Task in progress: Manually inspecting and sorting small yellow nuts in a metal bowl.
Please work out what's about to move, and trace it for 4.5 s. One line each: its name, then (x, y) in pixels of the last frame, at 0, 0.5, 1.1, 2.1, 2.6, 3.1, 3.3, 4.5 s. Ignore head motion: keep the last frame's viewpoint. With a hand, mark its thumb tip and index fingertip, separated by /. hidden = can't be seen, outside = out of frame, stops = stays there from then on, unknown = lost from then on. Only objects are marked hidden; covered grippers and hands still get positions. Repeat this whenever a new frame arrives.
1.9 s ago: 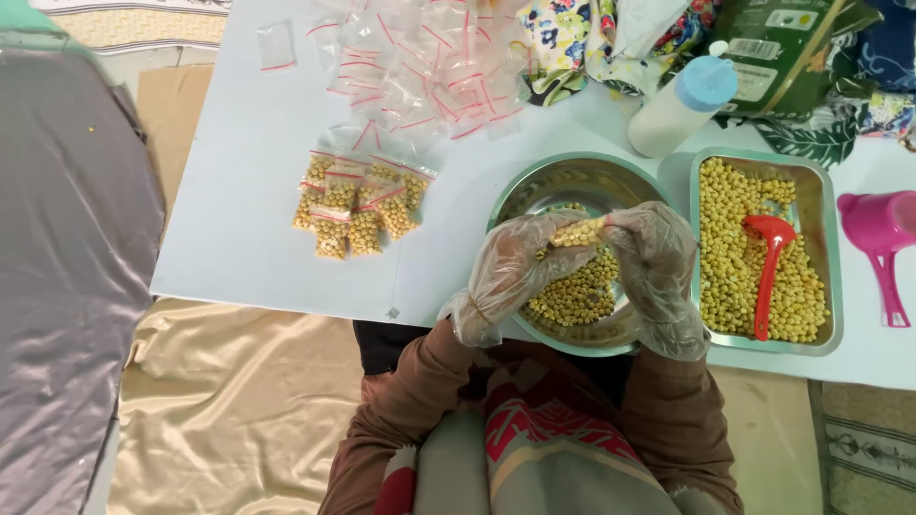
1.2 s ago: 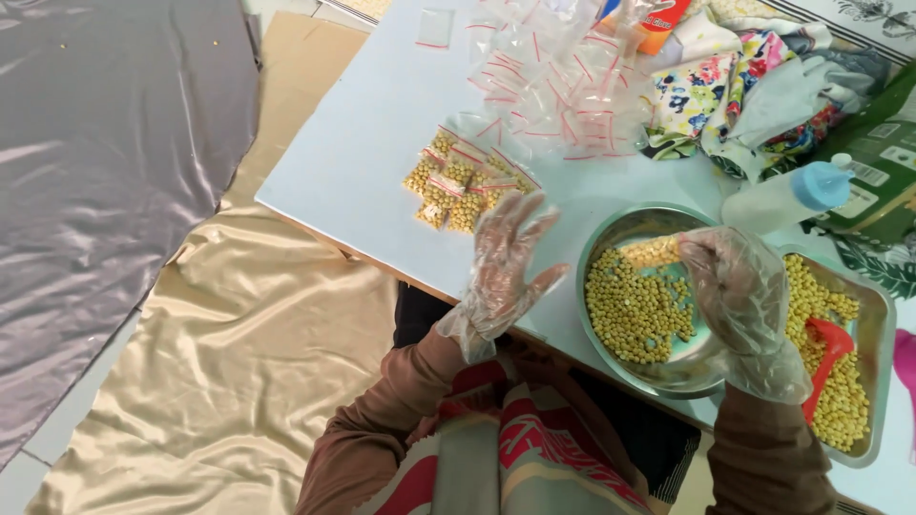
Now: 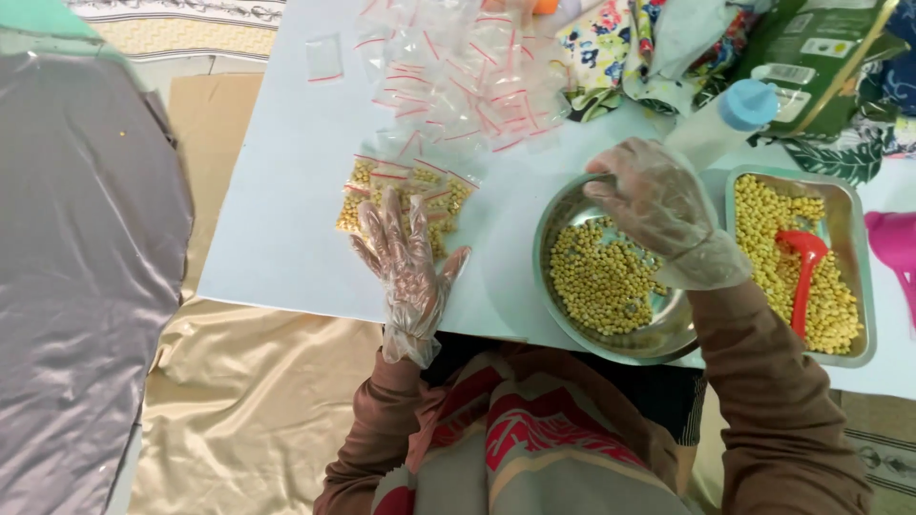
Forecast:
small clear zip bag with red seal: hidden hidden hidden (514, 117) (545, 122) (603, 164) (599, 166) (604, 178)
left hand: (469, 247)/(421, 196) (624, 241)/(625, 186) (533, 142)/(529, 110) (510, 140)/(490, 125) (556, 149)/(517, 102) (608, 207)/(613, 152) (598, 206)/(607, 149) (592, 185)/(590, 168)
right hand: (585, 182)/(591, 170) (643, 184)/(649, 175) (634, 194)/(632, 176) (515, 136)/(525, 91) (554, 141)/(550, 93) (596, 198)/(605, 144) (583, 200)/(597, 136) (623, 183)/(619, 176)

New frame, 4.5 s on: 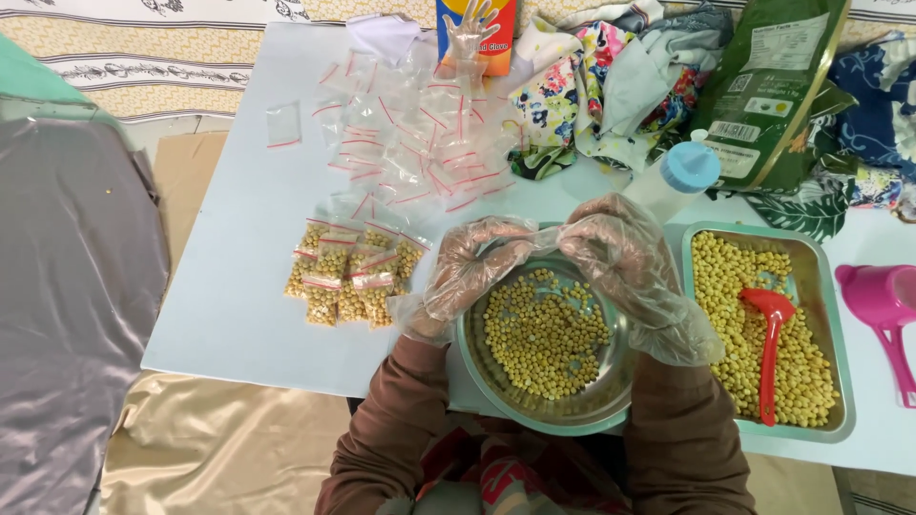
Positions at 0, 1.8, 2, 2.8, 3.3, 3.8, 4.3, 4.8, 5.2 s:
small clear zip bag with red seal: (544, 239) (535, 271) (528, 276) (524, 271) (528, 269) (518, 267) stops
left hand: (531, 247)/(532, 228) (506, 252)/(534, 246) (531, 285)/(559, 260) (534, 301)/(540, 257) (542, 305)/(539, 267) (538, 297)/(537, 266) (533, 285)/(535, 254) (540, 291)/(532, 246) (538, 296)/(535, 254)
right hand: (562, 244)/(560, 236) (554, 269)/(547, 267) (553, 272)/(543, 270) (537, 286)/(538, 272) (535, 282)/(537, 275) (527, 293)/(529, 272) (526, 289)/(526, 261) (536, 284)/(527, 266) (530, 291)/(525, 256)

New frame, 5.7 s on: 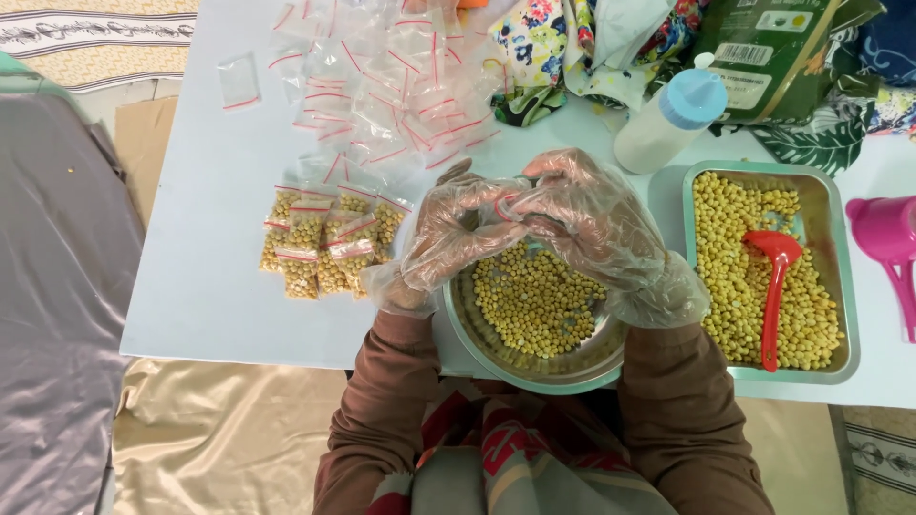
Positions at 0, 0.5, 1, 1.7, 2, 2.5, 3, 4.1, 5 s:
small clear zip bag with red seal: (504, 209) (521, 225) (534, 247) (519, 261) (516, 264) (518, 270) (517, 281) (511, 279) (515, 272)
left hand: (528, 235)/(520, 202) (531, 257)/(539, 219) (564, 274)/(569, 231) (556, 290)/(548, 259) (556, 290)/(534, 253) (564, 296)/(541, 251) (565, 293)/(542, 254) (560, 290)/(540, 244) (541, 293)/(540, 251)
right hand: (528, 209)/(513, 194) (521, 240)/(525, 225) (551, 332)/(553, 268) (557, 299)/(562, 252) (549, 304)/(546, 258) (537, 304)/(546, 271) (549, 277)/(556, 250) (535, 323)/(524, 272) (540, 272)/(528, 257)

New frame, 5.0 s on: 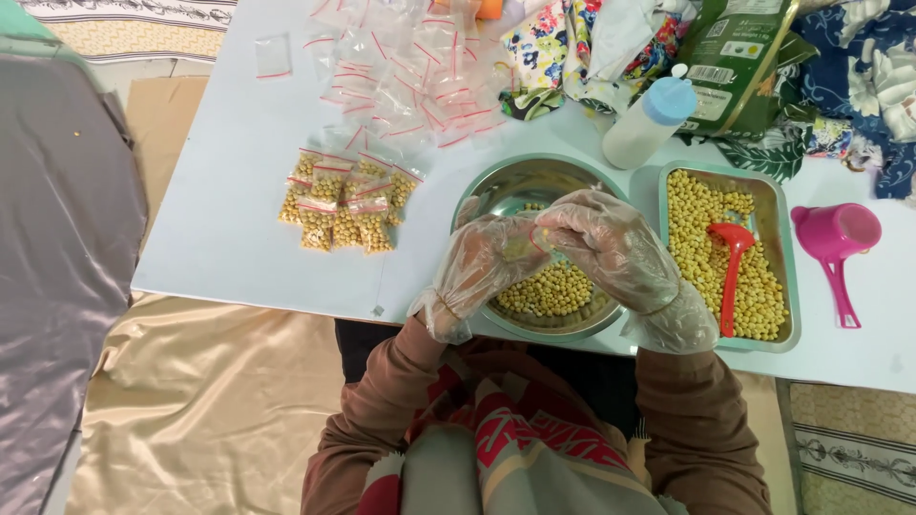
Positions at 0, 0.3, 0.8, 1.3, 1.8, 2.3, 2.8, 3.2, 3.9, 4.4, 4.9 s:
left hand: (545, 260)/(546, 222) (547, 234)/(536, 210) (552, 237)/(535, 210) (558, 239)/(541, 212) (551, 253)/(545, 215) (553, 241)/(542, 212) (548, 239)/(530, 207) (551, 234)/(537, 204) (547, 239)/(538, 213) (551, 239)/(541, 211) (554, 247)/(535, 218)
right hand: (547, 237)/(537, 225) (560, 221)/(553, 207) (529, 274)/(511, 254) (544, 278)/(553, 245) (551, 243)/(568, 234) (559, 225)/(557, 210) (529, 273)/(536, 241) (560, 245)/(557, 241) (564, 231)/(558, 211) (555, 317)/(557, 271) (528, 281)/(513, 243)

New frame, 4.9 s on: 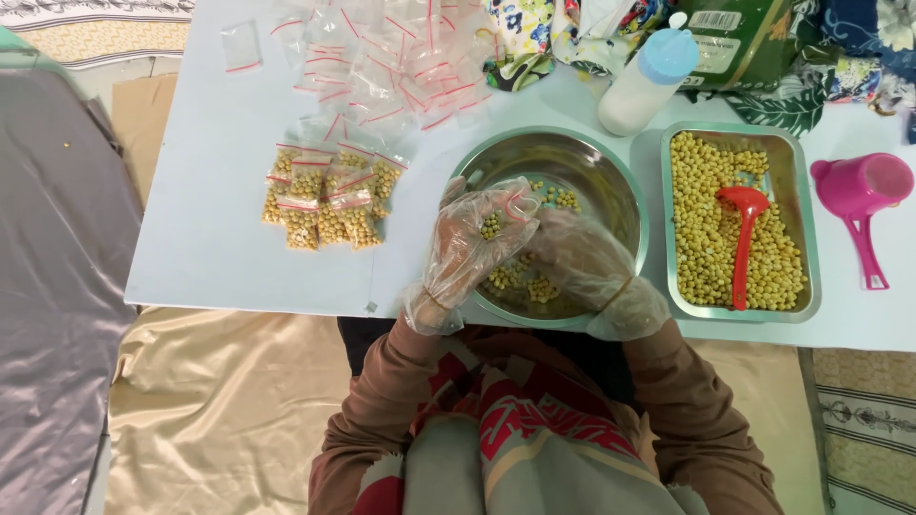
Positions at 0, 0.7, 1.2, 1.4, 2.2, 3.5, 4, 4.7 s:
round metal bowl of yellow nuts: (545, 227) (545, 227) (545, 227) (545, 227) (538, 237) (539, 247) stops
left hand: (547, 225)/(525, 196) (548, 228)/(533, 184) (539, 239)/(533, 203) (534, 239)/(536, 203) (537, 226)/(531, 200) (543, 232)/(537, 203) (531, 236)/(531, 199) (539, 229)/(527, 200)
right hand: (526, 259)/(508, 221) (544, 260)/(544, 224) (558, 219)/(549, 206) (536, 223)/(526, 200) (599, 158)/(604, 148) (551, 256)/(548, 235) (548, 228)/(540, 219) (512, 296)/(499, 240)

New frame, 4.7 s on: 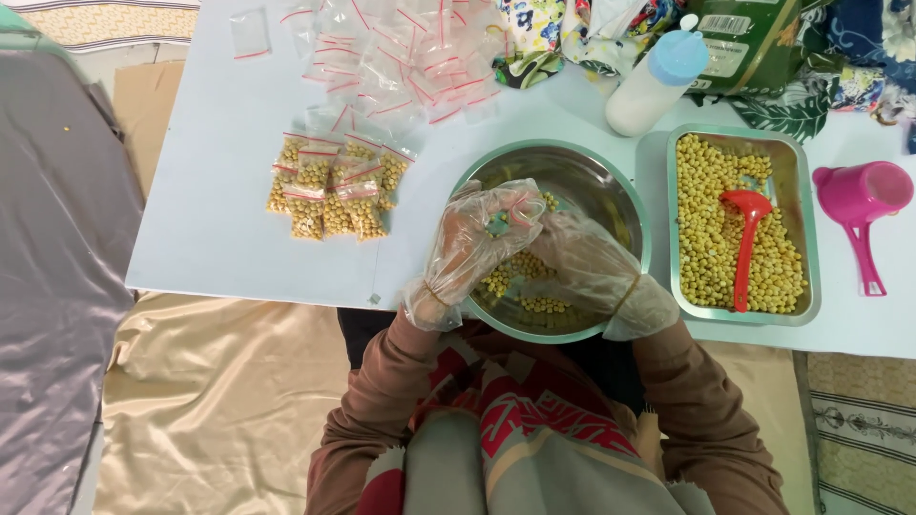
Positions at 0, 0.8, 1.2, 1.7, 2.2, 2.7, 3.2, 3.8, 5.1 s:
right hand: (517, 292)/(505, 235) (507, 303)/(490, 253) (556, 252)/(564, 198) (546, 252)/(545, 220) (563, 212)/(559, 217) (542, 204)/(534, 189) (523, 250)/(523, 209) (551, 238)/(531, 229) (565, 237)/(568, 211)

